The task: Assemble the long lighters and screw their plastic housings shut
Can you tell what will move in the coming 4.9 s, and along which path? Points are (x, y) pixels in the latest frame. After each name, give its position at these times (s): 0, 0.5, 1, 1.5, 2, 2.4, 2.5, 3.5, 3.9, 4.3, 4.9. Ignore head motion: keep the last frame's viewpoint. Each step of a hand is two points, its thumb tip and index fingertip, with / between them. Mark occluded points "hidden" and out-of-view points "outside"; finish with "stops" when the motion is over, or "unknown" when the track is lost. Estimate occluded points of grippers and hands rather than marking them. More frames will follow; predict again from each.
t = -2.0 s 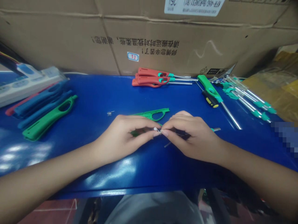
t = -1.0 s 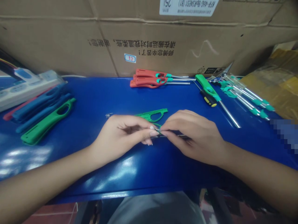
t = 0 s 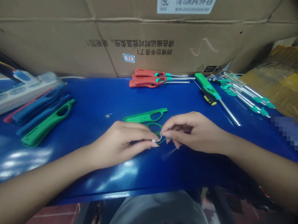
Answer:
metal lighter nozzle tube with wires and igniter: (177, 134) (191, 165) (172, 175) (184, 173) (184, 173) (185, 171) (185, 171) (190, 169) (190, 169) (188, 170) (191, 173)
left hand: (156, 146)/(162, 144) (157, 142)/(158, 142) (159, 133)/(159, 128) (157, 137)/(161, 133) (158, 138)/(163, 133) (155, 139)/(160, 133) (155, 139)/(159, 134) (157, 140)/(162, 137) (159, 138)/(160, 135) (164, 133)/(159, 134) (165, 135)/(160, 141)
right hand: (163, 134)/(163, 138) (162, 142)/(163, 142) (159, 136)/(162, 133) (159, 141)/(163, 141) (159, 131)/(165, 141) (160, 144)/(166, 145) (160, 143)/(166, 145) (162, 141)/(164, 148) (161, 144)/(165, 148) (162, 139)/(162, 145) (172, 138)/(167, 146)

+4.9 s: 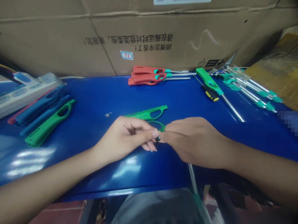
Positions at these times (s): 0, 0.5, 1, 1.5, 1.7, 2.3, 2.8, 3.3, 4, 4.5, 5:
metal lighter nozzle tube with wires and igniter: (191, 172) (191, 172) (191, 172) (192, 175) (193, 175) (194, 177) (171, 162) (159, 158) (175, 126) (170, 130) (172, 131)
left hand: (165, 134)/(160, 139) (161, 127)/(163, 130) (163, 136)/(163, 132) (165, 140)/(163, 133) (163, 142)/(165, 132) (161, 139)/(165, 133) (152, 116)/(150, 117) (138, 110)/(139, 104) (145, 119)/(146, 114) (156, 129)/(155, 120) (158, 131)/(158, 126)
right hand: (172, 136)/(168, 144) (164, 136)/(166, 140) (171, 136)/(165, 143) (173, 139)/(165, 144) (172, 139)/(166, 146) (170, 141)/(169, 147) (167, 149)/(169, 143) (164, 174)/(167, 169) (171, 130)/(171, 131) (161, 135)/(166, 138) (161, 138)/(159, 142)

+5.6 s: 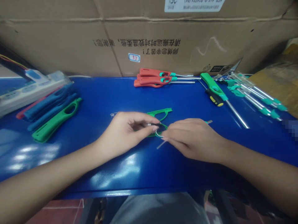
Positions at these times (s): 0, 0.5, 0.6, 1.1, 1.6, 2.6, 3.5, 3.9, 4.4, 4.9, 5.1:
metal lighter nozzle tube with wires and igniter: (177, 133) (177, 129) (177, 129) (179, 131) (183, 134) (184, 137) (185, 135) (187, 136) (184, 133) stops
green lighter housing half: (150, 131) (148, 131) (147, 130) (151, 133) (154, 135) (160, 137) (159, 135) (158, 131) stops
left hand: (158, 128)/(160, 124) (147, 130)/(154, 125) (147, 134)/(154, 124) (152, 138)/(159, 125) (157, 141)/(162, 127) (159, 146)/(161, 141) (159, 142)/(164, 133) (153, 137)/(158, 131) stops
right hand: (166, 138)/(163, 140) (167, 131)/(164, 133) (166, 134)/(164, 133) (165, 133)/(164, 132) (168, 134)/(166, 134) (170, 133)/(168, 135) (168, 131)/(171, 134) (190, 138)/(194, 136) (187, 134)/(191, 134) (184, 137)/(194, 134) (186, 137)/(196, 135)

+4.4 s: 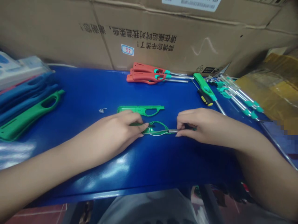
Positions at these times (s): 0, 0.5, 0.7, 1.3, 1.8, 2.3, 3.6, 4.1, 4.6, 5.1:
left hand: (144, 134)/(150, 129) (145, 135)/(150, 129) (144, 135)/(150, 129) (145, 135)/(152, 128) (143, 133)/(150, 127) (143, 132)/(148, 128) (145, 133)/(150, 128) (144, 130)/(151, 124) (149, 129)/(151, 127) (147, 126)/(151, 121)
right hand: (179, 133)/(182, 132) (176, 135)/(186, 132) (177, 136)/(187, 133) (177, 132)/(181, 131) (186, 127)/(173, 127) (189, 129)/(181, 133) (177, 127)/(179, 131) (175, 127)/(174, 127) (170, 128)/(173, 130) (164, 134)/(160, 130)

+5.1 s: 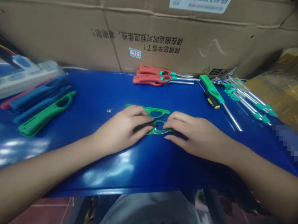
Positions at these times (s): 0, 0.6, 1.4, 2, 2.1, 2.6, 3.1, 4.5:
left hand: (152, 127)/(156, 122) (155, 135)/(158, 134) (156, 134)/(158, 135) (154, 132)/(157, 135) (154, 132)/(158, 135) (155, 132)/(157, 134) (153, 137)/(156, 136) (153, 136)/(156, 136)

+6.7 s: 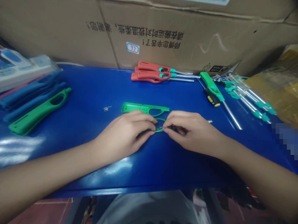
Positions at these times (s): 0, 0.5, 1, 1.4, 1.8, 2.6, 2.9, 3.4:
small teal plastic trigger piece: hidden hidden hidden hidden hidden hidden (206, 90) (179, 106)
left hand: (154, 132)/(156, 132) (153, 132)/(159, 132) (153, 132)/(158, 133) (153, 132)/(159, 133) (149, 131)/(157, 130) (146, 132)/(156, 134) (150, 130)/(158, 126) (151, 128)/(157, 124)
right hand: (167, 129)/(164, 131) (165, 130)/(160, 133) (165, 130)/(160, 134) (171, 131)/(168, 133) (179, 115)/(172, 113) unknown

